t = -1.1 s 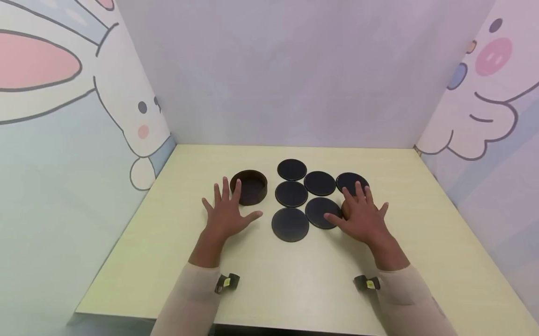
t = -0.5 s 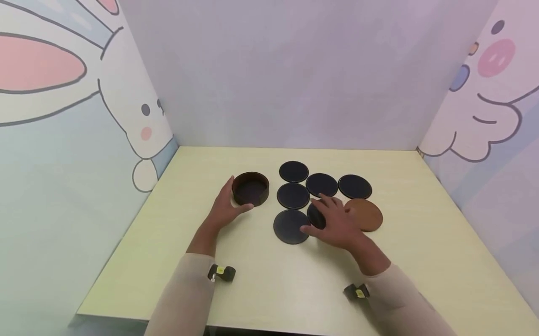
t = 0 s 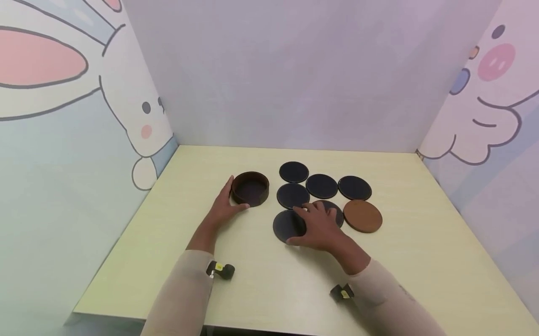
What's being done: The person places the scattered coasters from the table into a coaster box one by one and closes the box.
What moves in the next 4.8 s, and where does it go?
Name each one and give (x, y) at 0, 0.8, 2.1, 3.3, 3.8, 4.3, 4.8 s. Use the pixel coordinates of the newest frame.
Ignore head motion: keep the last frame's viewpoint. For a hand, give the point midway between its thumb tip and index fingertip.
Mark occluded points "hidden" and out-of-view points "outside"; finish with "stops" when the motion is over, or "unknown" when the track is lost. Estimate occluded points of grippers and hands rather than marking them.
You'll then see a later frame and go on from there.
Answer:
round black coaster: (289, 227) (289, 226) (287, 228) (286, 228) (277, 207) (264, 191) (253, 185)
right hand: (291, 227) (288, 232) (284, 237) (281, 232) (274, 209) (261, 194) (250, 186)

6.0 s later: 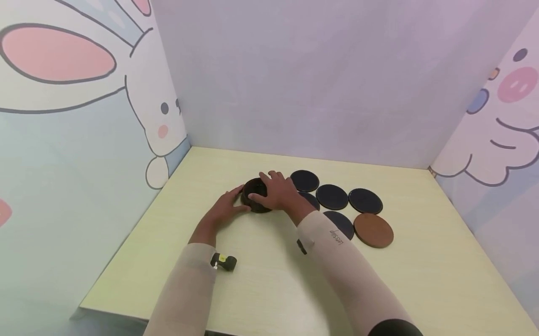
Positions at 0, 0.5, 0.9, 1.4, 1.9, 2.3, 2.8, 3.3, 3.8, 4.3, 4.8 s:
round black coaster: (310, 201) (310, 201) (310, 201) (310, 201) (301, 205) (300, 205) (299, 207) (297, 209) stops
right hand: (255, 186) (266, 184) (279, 183) (289, 195) (291, 202) stops

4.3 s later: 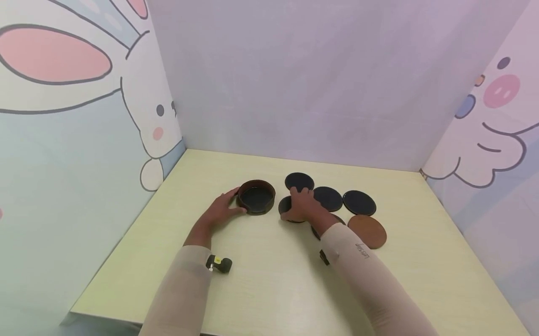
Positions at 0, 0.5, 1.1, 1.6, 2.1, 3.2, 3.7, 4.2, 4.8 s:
round black coaster: (292, 208) (293, 208) (293, 207) (290, 195) (284, 187) (259, 191) (255, 193) stops
right hand: (287, 204) (286, 206) (286, 208) (281, 194) (277, 186) (254, 192) stops

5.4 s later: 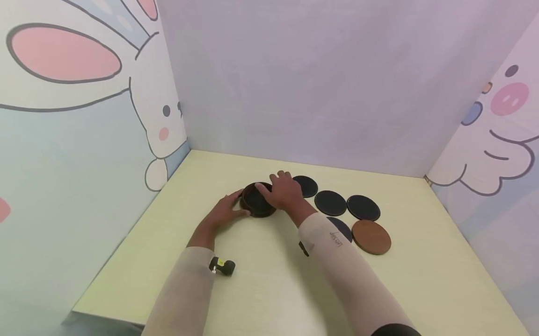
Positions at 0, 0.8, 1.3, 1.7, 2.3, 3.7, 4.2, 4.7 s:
round black coaster: (305, 187) (302, 186) (301, 186) (302, 185) (300, 186) (299, 188) (296, 189) (289, 184)
right hand: (264, 183) (282, 173) (295, 184) (294, 187) (294, 186) (294, 189) (290, 189) (283, 183)

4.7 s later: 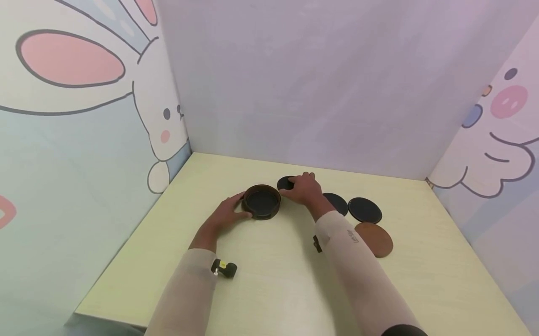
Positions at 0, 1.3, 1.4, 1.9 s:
round black coaster: (290, 186) (264, 194) (261, 195) (259, 197)
right hand: (284, 186) (256, 195) stops

